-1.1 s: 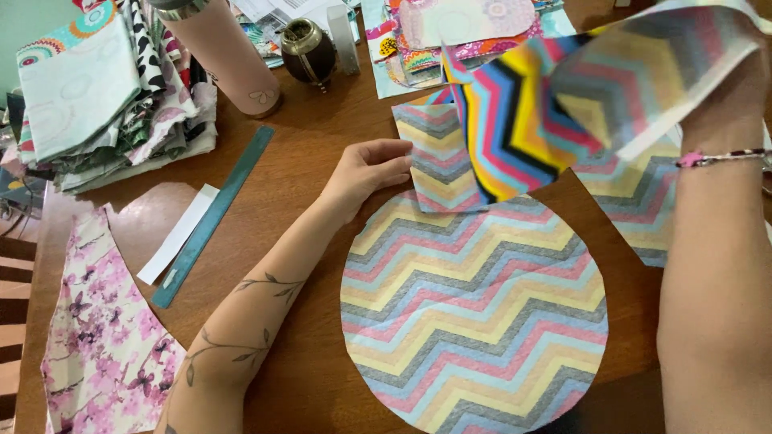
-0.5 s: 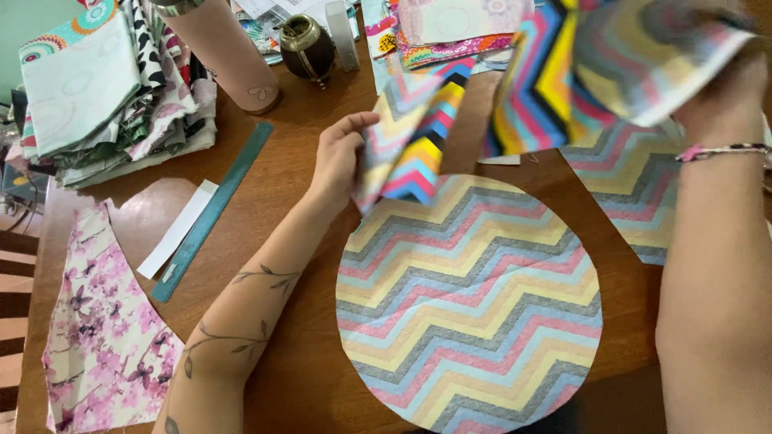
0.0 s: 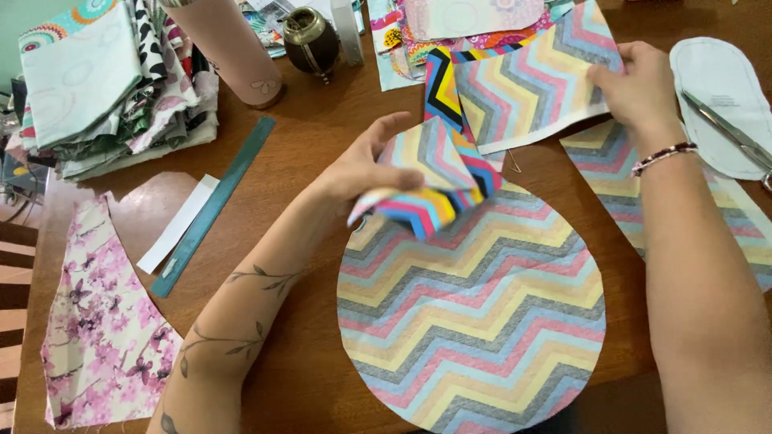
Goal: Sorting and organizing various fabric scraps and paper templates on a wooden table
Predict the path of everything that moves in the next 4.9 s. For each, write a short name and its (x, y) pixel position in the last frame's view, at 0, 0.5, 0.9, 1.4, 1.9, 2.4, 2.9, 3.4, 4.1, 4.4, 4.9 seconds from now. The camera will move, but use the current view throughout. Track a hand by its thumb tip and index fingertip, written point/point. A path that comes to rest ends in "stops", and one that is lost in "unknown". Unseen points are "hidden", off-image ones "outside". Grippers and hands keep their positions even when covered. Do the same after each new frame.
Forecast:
small chevron fabric rectangle: (428, 181) (437, 197) (444, 193) (422, 144) (352, 204) (334, 226) (334, 210) stops
long chevron fabric strip: (519, 87) (534, 76) (517, 90) (443, 118) stops
pink floral fabric scrap: (103, 325) (103, 325) (103, 325) (103, 325) (103, 325) (97, 330) (99, 311) (106, 272) hidden hidden hidden
left hand: (418, 179)/(410, 119) (429, 214)/(412, 137) (422, 215)/(421, 176) (376, 128)/(366, 120) (263, 215)/(248, 163) (157, 299)/(110, 265) (154, 249)/(123, 254) (132, 238)/(113, 217) unknown
right hand: (592, 70)/(602, 56) (637, 25)/(651, 5) (604, 58)/(616, 36) (465, 164)/(470, 96) (407, 176)/(403, 153) (347, 212)/(337, 175) (343, 289)/(324, 255) (363, 288)/(346, 259) (356, 260)/(354, 249) (356, 259)/(357, 250) (352, 261)/(354, 256)

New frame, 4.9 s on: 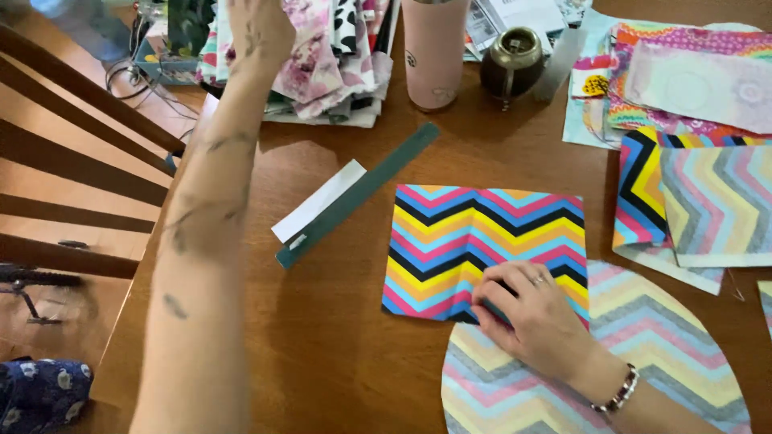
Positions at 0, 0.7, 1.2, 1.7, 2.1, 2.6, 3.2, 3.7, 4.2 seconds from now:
small chevron fabric rectangle: (482, 253) (446, 253) (300, 266) (283, 241) (289, 244) stops
long chevron fabric strip: (702, 205) (702, 205) (702, 205) (702, 205) (702, 205) (702, 205) outside outside outside
teal ruler: (357, 195) (320, 184) (307, 160) stops
white paper strip: (318, 200) (273, 171) (271, 140) stops
round chevron fabric piece: (591, 368) (591, 368) (591, 368) (591, 368) (569, 396) (514, 370) (520, 377) stops
pale chevron fabric panel with white edge: (766, 307) (766, 307) (766, 307) (766, 307) outside outside outside stops
right hand: (475, 306)/(479, 301) (441, 318)/(436, 263) (307, 340)/(291, 280) (483, 406)/(468, 343) outside outside outside/(768, 232) outside outside

